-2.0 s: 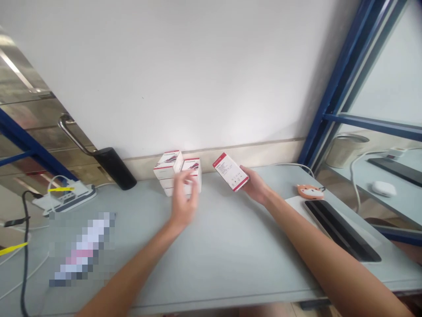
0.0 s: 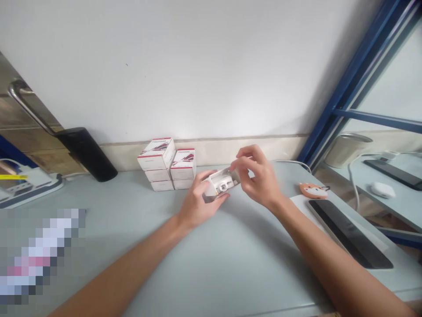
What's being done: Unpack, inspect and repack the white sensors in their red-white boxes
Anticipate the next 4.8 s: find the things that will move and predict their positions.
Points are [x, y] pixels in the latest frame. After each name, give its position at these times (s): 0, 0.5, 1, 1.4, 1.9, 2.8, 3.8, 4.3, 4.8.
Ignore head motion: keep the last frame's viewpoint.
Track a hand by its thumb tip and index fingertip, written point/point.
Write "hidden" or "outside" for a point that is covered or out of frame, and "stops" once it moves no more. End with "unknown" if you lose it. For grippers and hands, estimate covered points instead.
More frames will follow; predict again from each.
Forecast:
red-white sensor box: [220, 183] [220, 179] [218, 182] [216, 184] [220, 181] [223, 185] [216, 169] [222, 173] [216, 173]
white motion sensor: hidden hidden hidden hidden hidden hidden [261, 149] [262, 147] [225, 173]
clear plastic bag: hidden hidden hidden hidden hidden hidden [264, 149] [260, 147] [224, 173]
white mounting bracket: [229, 179] [241, 154] [243, 187] stops
small white swivel mount piece: hidden hidden [228, 180] [228, 180] [242, 177] hidden [242, 179] stops
left hand: [226, 196]/[218, 180] [220, 190]/[216, 180] [218, 190]/[219, 181] [219, 190]/[222, 180] [218, 188]/[219, 180] [217, 191]/[225, 186] [209, 180]/[213, 169] [212, 183]/[216, 179] [221, 178]/[226, 175]
right hand: [242, 168]/[230, 172] [246, 154]/[241, 156] [242, 163]/[239, 164] [232, 174]/[229, 177] [247, 176]/[245, 176] [225, 171]/[223, 172] [282, 144]/[282, 148] [273, 148]/[274, 150] [233, 162]/[233, 160]

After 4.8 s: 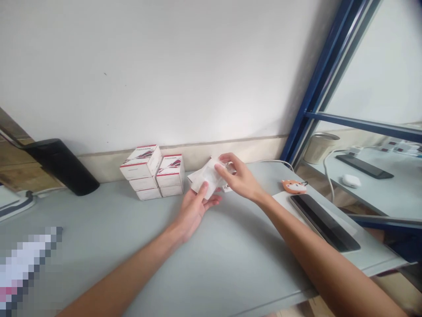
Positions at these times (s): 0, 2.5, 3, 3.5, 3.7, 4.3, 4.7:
white motion sensor: [211, 177] hidden hidden [252, 92] [199, 155] [187, 195] [193, 196]
clear plastic bag: [210, 177] hidden hidden [253, 90] [196, 156] [197, 162] [199, 163]

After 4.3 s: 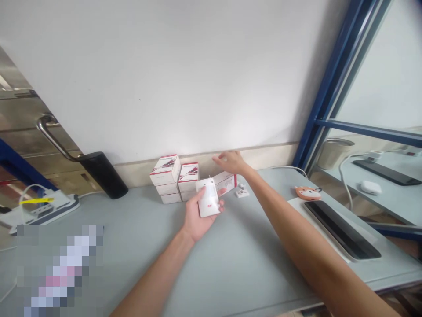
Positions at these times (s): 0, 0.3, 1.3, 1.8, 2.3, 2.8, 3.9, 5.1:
white motion sensor: [208, 198] [214, 199] [229, 211] [235, 221] [233, 216] [222, 209] stops
clear plastic bag: [213, 168] [216, 169] [229, 170] [229, 170] [229, 170] [229, 170] [229, 170] [232, 164]
left hand: [208, 188]/[215, 185] [205, 185]/[222, 186] [226, 196]/[241, 206] [230, 200]/[248, 218] [229, 198]/[246, 210] [216, 194]/[232, 199] [218, 192]/[230, 196] [215, 192]/[229, 198]
right hand: [214, 155]/[220, 156] [222, 157]/[222, 163] [254, 155]/[252, 167] [284, 144]/[284, 156] [257, 155]/[252, 168] [230, 183]/[229, 195] [246, 186]/[242, 186] [248, 160]/[247, 161]

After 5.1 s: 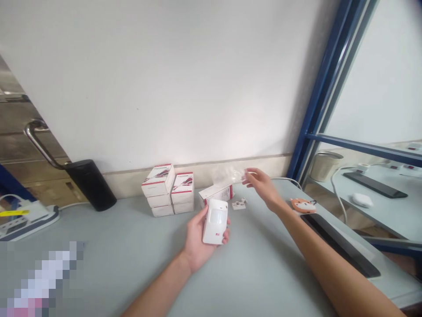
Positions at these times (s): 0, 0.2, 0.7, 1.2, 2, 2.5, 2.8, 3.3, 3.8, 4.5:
white motion sensor: [215, 222] [217, 222] [220, 224] [222, 227] [221, 226] [221, 225] [219, 222] [219, 218] [229, 207] [225, 205]
clear plastic bag: [228, 175] [237, 186] [239, 188] [237, 190] [239, 187] [239, 188] [232, 187] [226, 188] [235, 194] [226, 203]
left hand: [210, 204]/[224, 211] [211, 204]/[225, 211] [214, 206]/[229, 215] [218, 207]/[233, 219] [218, 207]/[233, 208] [220, 206]/[232, 215] [215, 204]/[229, 211] [214, 204]/[222, 202] [224, 210]/[224, 206] [229, 216]/[220, 200]
right hand: [244, 171]/[243, 171] [250, 174]/[246, 173] [253, 174]/[247, 172] [250, 176]/[242, 174] [251, 175]/[244, 172] [250, 176]/[242, 174] [249, 174]/[233, 176] [229, 205]/[222, 196] [233, 213]/[225, 203] [230, 222]/[226, 213]

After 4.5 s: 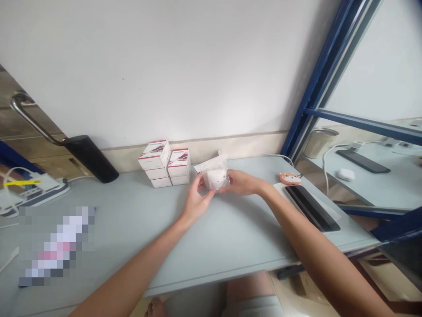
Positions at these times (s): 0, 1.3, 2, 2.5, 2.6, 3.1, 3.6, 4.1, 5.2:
red-white sensor box: [210, 165] [210, 165] [210, 165] [210, 165] [210, 165] [210, 165] [210, 165] [210, 165] [222, 170]
white motion sensor: [216, 178] [200, 173] [201, 168] [200, 168] [199, 169] [190, 171] [190, 168] [213, 180] [183, 149]
clear plastic bag: [216, 176] [201, 172] [201, 168] [200, 168] [199, 169] [190, 171] [189, 168] [213, 179] [182, 143]
left hand: [218, 187]/[211, 174] [196, 169]/[198, 166] [203, 173]/[197, 160] [200, 170]/[198, 166] [198, 169]/[198, 169] [186, 163]/[193, 167] [198, 167]/[200, 166] [220, 191]/[206, 166] [202, 169]/[193, 155]
right hand: [219, 192]/[217, 185] [217, 168]/[215, 164] [214, 168]/[217, 166] [219, 165]/[218, 170] [219, 166]/[218, 170] [216, 179]/[206, 181] [215, 178]/[209, 182] [230, 175]/[228, 173] [219, 170]/[208, 172]

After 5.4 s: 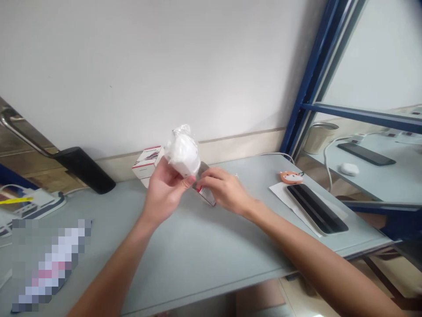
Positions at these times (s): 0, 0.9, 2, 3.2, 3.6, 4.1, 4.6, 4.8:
red-white sensor box: [206, 189] [183, 206] [193, 198] [181, 200] [191, 197] [191, 194] [182, 193] [180, 193]
white motion sensor: [184, 156] [190, 169] hidden hidden hidden hidden hidden hidden
clear plastic bag: [183, 151] [189, 165] hidden hidden hidden hidden hidden hidden
white mounting bracket: hidden hidden hidden [193, 188] [195, 181] [196, 179] hidden hidden
small white swivel mount piece: hidden [230, 178] hidden hidden hidden [235, 171] [203, 177] [206, 184]
right hand: [210, 185]/[197, 191] [199, 185]/[199, 168] [202, 186]/[199, 186] [200, 190]/[195, 189] [203, 184]/[193, 173] [235, 171]/[232, 170] [217, 181]/[198, 174] [223, 183]/[200, 177]

